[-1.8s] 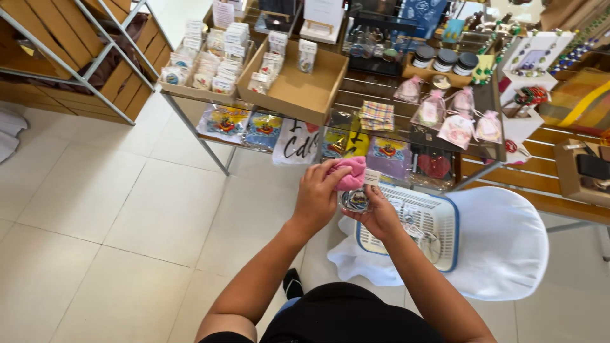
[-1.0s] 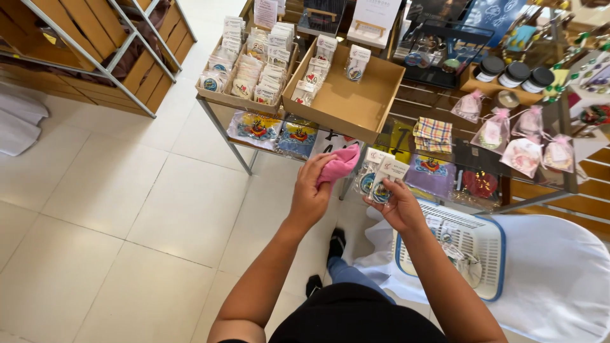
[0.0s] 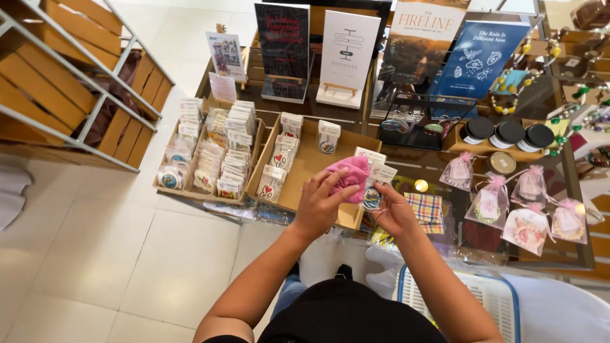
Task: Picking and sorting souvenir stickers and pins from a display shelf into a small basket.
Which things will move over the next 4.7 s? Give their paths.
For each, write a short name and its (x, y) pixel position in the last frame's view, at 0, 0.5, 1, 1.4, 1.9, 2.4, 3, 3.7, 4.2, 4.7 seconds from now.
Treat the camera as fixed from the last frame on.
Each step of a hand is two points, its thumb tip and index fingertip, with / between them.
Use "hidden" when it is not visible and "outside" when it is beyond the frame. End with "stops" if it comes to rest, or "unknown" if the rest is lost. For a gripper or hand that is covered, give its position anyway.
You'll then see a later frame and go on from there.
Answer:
pink cloth: (351, 177) (325, 162) (338, 169) (324, 156) (328, 167) (345, 198) (354, 167) (308, 129) (337, 131) (361, 128)
packaged round souvenir with dark design: (376, 190) (360, 187) (365, 183) (385, 170) (370, 174) hidden hidden hidden (375, 156) (392, 162)
packaged round blue souvenir: (367, 162) (353, 158) (361, 158) (346, 152) (353, 173) (381, 168) (374, 160) (349, 173) (348, 159) (368, 150)
left hand: (343, 191)/(361, 188) (333, 164)/(329, 144) (347, 166)/(346, 153) (335, 154)/(331, 141) (337, 169)/(333, 154) (333, 203)/(346, 190) (340, 179)/(354, 172) (311, 139)/(322, 132) (339, 149)/(341, 146) (362, 142)/(359, 142)
right hand: (377, 186)/(380, 182) (360, 186)/(366, 164) (361, 180)/(369, 166) (384, 167)/(400, 147) (370, 169)/(373, 168) (393, 162)/(395, 166) (373, 164)/(374, 166) (361, 165)/(365, 165) (373, 154)/(377, 148) (397, 165)/(398, 158)

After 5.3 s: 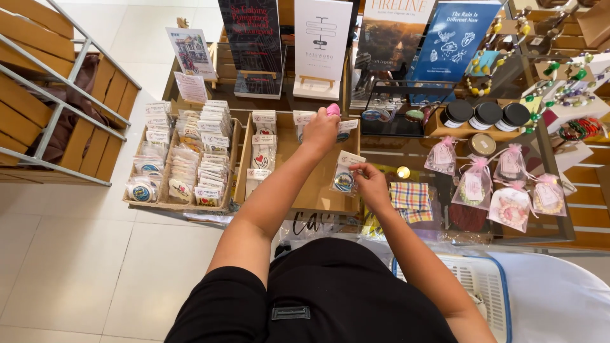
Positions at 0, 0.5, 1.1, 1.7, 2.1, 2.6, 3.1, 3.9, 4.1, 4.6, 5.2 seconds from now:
pink cloth: (334, 111) (336, 108) (300, 112) (272, 171) (284, 178) (300, 180) (298, 174) (286, 172) (287, 181) (289, 180) (292, 178)
packaged round souvenir with dark design: (347, 172) (344, 176) (328, 170) (329, 156) (327, 175) (314, 166) (309, 165) (289, 149) (286, 152) stops
packaged round blue souvenir: (345, 131) (347, 131) (315, 171) stops
left hand: (338, 123)/(336, 126) (339, 121)/(337, 122) (305, 112)/(310, 105) (270, 171)/(280, 159) (283, 179)/(294, 169) (298, 175)/(303, 166) (301, 182)/(307, 173) (284, 172)/(285, 160) (279, 177)/(282, 166) (282, 179)/(285, 166) (284, 178)/(287, 166)
right hand: (352, 177)/(348, 167) (352, 178)/(346, 169) (336, 178)/(328, 162) (327, 153)/(349, 140) (327, 172)/(348, 164) (308, 163)/(334, 163) (303, 158)/(314, 151) (298, 154)/(307, 148) (293, 150)/(302, 151) (289, 150)/(302, 148) (287, 147)/(300, 143)

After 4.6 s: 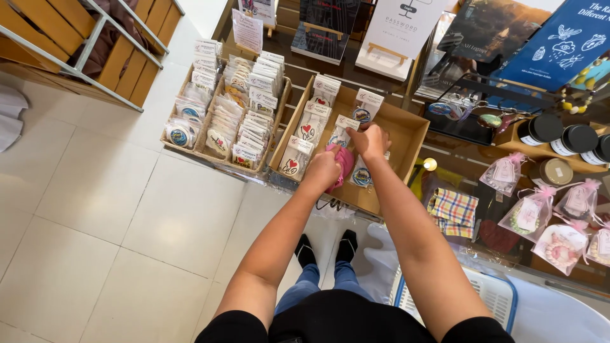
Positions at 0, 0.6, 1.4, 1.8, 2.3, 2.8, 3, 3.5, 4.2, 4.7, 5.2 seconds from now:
pink cloth: (342, 164) (345, 162) (351, 144) (344, 140) (350, 149) (366, 144) (361, 144) (370, 148) (376, 118) stops
packaged round souvenir with dark design: (341, 133) (341, 131) (363, 104) stops
packaged round blue souvenir: (376, 166) (376, 166) (376, 166) (376, 166) (374, 169) (384, 150) (385, 148) (408, 148) (416, 118) (402, 112) (402, 115)
left hand: (336, 163)/(340, 147) (337, 162)/(342, 147) (346, 149)/(355, 134) (342, 148)/(347, 129) (346, 159)/(350, 137) (378, 164)/(358, 128) (368, 160)/(359, 129) (370, 163)/(368, 137) (377, 130)/(377, 109) (377, 126)/(368, 112) (379, 130)/(373, 111)
right hand: (346, 130)/(359, 129) (345, 126)/(358, 123) (368, 113)/(371, 113) (374, 147)/(373, 140) (365, 162)/(367, 154) (373, 137)/(376, 137) (383, 141)/(385, 140) (421, 146)/(423, 145) (426, 113)/(427, 110) (410, 114)/(411, 108) (411, 117)/(413, 108)

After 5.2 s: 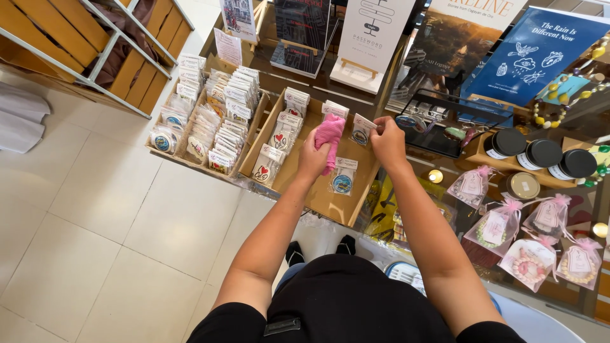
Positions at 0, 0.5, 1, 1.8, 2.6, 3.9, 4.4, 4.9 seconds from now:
pink cloth: (329, 137) (311, 147) (290, 153) (324, 166) (317, 157) (304, 149) (295, 158) (287, 165)
packaged round blue souvenir: (343, 178) (343, 178) (336, 174) (350, 159) (344, 164) (356, 131) (357, 128) (365, 129)
left hand: (333, 146)/(330, 128) (319, 155)/(310, 135) (295, 159)/(286, 142) (316, 178)/(320, 158) (308, 170)/(319, 143) (302, 161)/(304, 136) (293, 170)/(297, 146) (285, 177)/(288, 153)
right hand: (371, 133)/(374, 125) (340, 164)/(339, 154) (338, 170)/(344, 157) (343, 160)/(343, 153) (352, 166)/(351, 156) (360, 135)/(362, 122) (365, 131)/(364, 124) (373, 140)/(372, 129)

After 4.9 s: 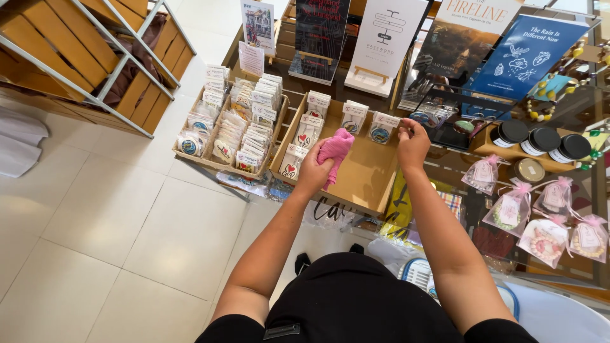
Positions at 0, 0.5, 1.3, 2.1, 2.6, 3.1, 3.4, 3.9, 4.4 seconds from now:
pink cloth: (335, 152) (332, 167) (398, 267) outside outside outside outside (482, 333) (471, 324)
left hand: (333, 162)/(334, 140) (338, 174)/(330, 157) (396, 275)/(389, 262) outside outside outside outside (491, 334)/(472, 324) (479, 326)/(465, 316)
right hand: (404, 132)/(403, 121) (362, 177)/(358, 172) (394, 276)/(400, 263) outside outside outside outside (486, 309)/(487, 306) (471, 290)/(478, 291)

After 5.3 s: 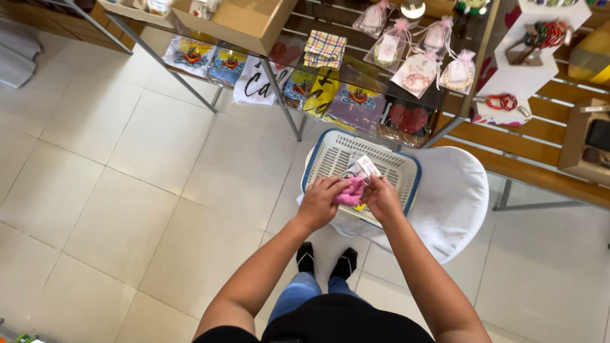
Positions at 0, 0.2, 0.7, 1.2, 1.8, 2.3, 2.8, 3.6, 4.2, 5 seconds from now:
pink cloth: (351, 191) (325, 185) (221, 156) (168, 147) (119, 59) outside outside outside outside (192, 20)
packaged round souvenir with dark design: (363, 171) (353, 177) (284, 170) (195, 148) (192, 78) outside outside outside outside outside
left hand: (338, 200)/(351, 183) (314, 201)/(323, 178) (217, 176)/(216, 149) (167, 155)/(166, 133) (128, 76)/(110, 50) outside outside outside outside (196, 36)/(191, 7)
right hand: (373, 173)/(374, 177) (362, 176)/(363, 179) (297, 158)/(298, 161) (200, 132)/(202, 133) (199, 62)/(201, 65) outside outside outside outside (218, 42)/(225, 30)

